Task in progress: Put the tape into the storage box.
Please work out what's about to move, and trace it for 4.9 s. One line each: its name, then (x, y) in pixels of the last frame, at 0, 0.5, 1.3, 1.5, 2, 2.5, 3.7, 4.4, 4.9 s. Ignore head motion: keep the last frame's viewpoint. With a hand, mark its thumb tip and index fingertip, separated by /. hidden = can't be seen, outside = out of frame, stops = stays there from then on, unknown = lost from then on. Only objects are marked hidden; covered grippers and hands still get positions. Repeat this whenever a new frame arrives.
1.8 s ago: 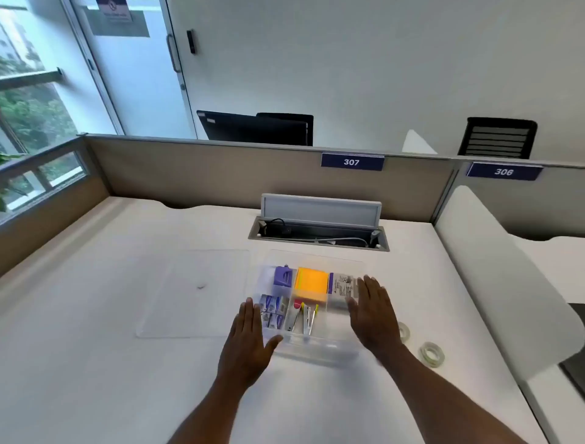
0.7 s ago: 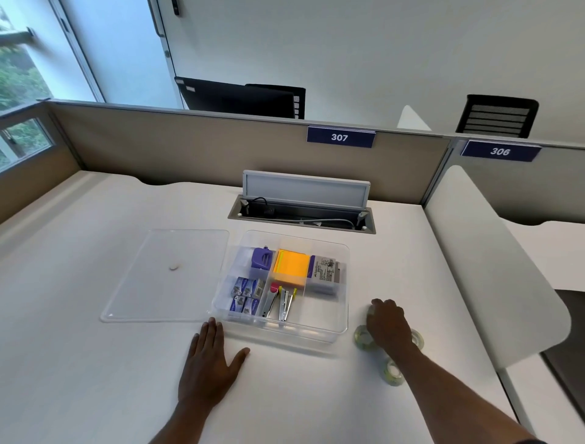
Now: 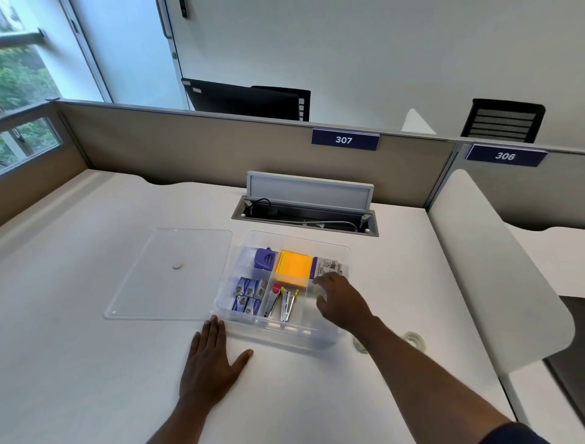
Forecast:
small clear tape roll: (320, 292) (318, 304) stops
small clear tape roll: (360, 345) (360, 345) (366, 331) (355, 294) (313, 313) stops
small clear tape roll: (413, 342) (413, 342) (413, 342) (413, 342) (413, 342) (413, 342) (413, 342) (374, 312) (328, 305)
right hand: (320, 296)/(314, 279) (334, 289)/(328, 278) (371, 327)/(368, 318) (354, 302)/(358, 286) (326, 303)/(329, 282) (378, 349)/(390, 347) (360, 304)/(367, 290) (371, 317)/(374, 306) (327, 313)/(323, 294)

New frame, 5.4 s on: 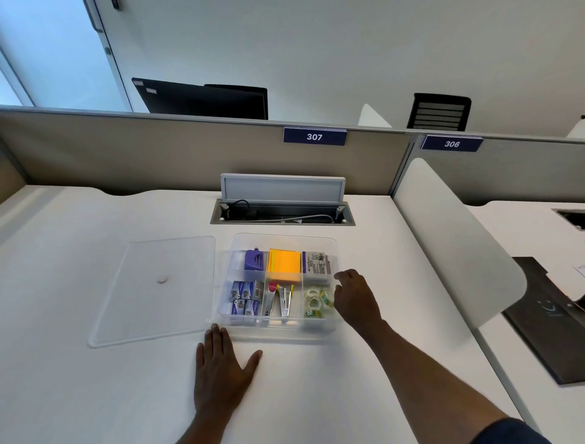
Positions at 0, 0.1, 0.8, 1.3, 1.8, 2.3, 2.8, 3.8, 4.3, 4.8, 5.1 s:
right hand: (343, 290)/(338, 279) (337, 291)/(332, 280) (324, 291)/(319, 284) (317, 295)/(315, 290) (321, 300)/(311, 295) (322, 308)/(307, 302) (316, 306)/(310, 300) (320, 303)/(311, 297) (328, 314)/(316, 313) (325, 316)/(314, 315) (317, 302)/(317, 303)

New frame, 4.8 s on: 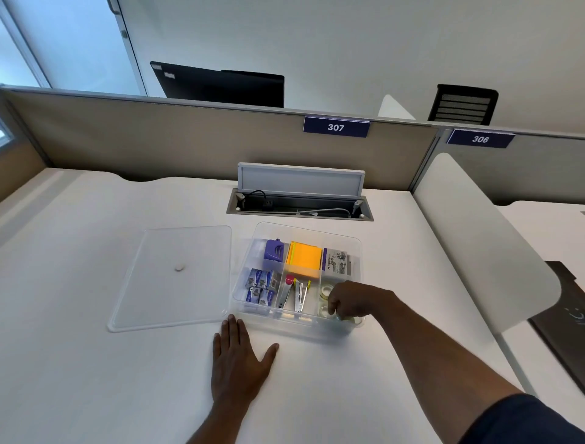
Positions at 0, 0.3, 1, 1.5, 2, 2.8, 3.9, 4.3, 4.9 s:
right hand: (343, 313)/(332, 311) (335, 298)/(335, 299) (337, 310)/(334, 290) (338, 303)/(336, 288) (337, 295)/(334, 293) (340, 304)/(340, 302) (329, 300)/(325, 297) (335, 287)/(333, 281) (342, 290)/(342, 286)

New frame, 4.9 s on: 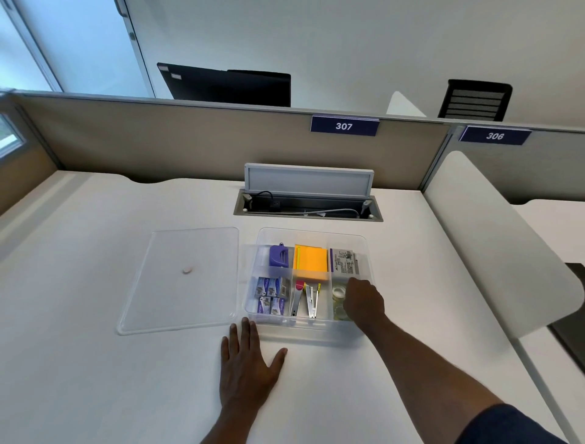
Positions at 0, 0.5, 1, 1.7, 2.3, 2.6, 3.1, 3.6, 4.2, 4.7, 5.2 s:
right hand: (351, 294)/(351, 289) (349, 289)/(347, 285) (338, 286)/(340, 280) (334, 293)/(346, 288) (332, 297)/(346, 289) (335, 295)/(345, 288) (338, 290)/(346, 279) (335, 290)/(347, 276) (334, 296)/(348, 292) (335, 309)/(348, 298) (344, 305)/(351, 298)

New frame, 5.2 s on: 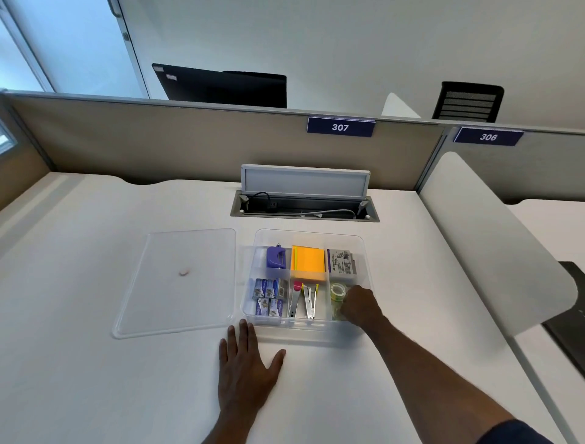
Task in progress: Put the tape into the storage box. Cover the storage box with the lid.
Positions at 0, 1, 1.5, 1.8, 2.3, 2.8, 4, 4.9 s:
clear plastic box lid: (181, 278) (181, 278) (181, 278) (181, 278) (177, 276) (180, 276) (274, 153) (314, 244)
left hand: (281, 350)/(247, 322) (280, 350)/(247, 325) (235, 320)/(215, 305) (210, 299)/(188, 288) (165, 287)/(141, 277) (149, 289)/(133, 292) (240, 179)/(242, 172) (262, 236)/(250, 249)
right hand: (342, 305)/(349, 298) (342, 303)/(349, 296) (305, 260)/(308, 266) (262, 255)/(262, 264) (215, 267)/(218, 269) (220, 270)/(223, 273) (345, 166)/(330, 184) (365, 247)/(371, 235)

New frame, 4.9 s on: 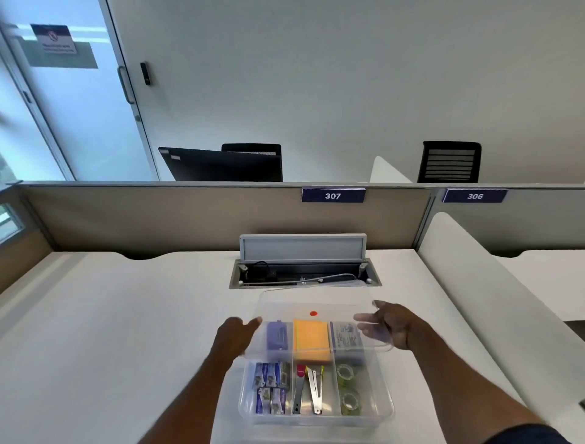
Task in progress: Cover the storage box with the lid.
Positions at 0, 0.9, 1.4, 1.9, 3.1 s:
clear plastic box lid: (315, 321) (311, 354) (313, 362) (313, 363) (315, 358)
left hand: (261, 318)/(249, 332) (245, 365)/(247, 374) (242, 373)/(248, 379) (241, 389)/(246, 384) (253, 307)/(256, 313)
right hand: (369, 322)/(374, 306) (368, 346)/(370, 331) (375, 361)/(374, 338) (376, 367)/(379, 345) (360, 309)/(359, 305)

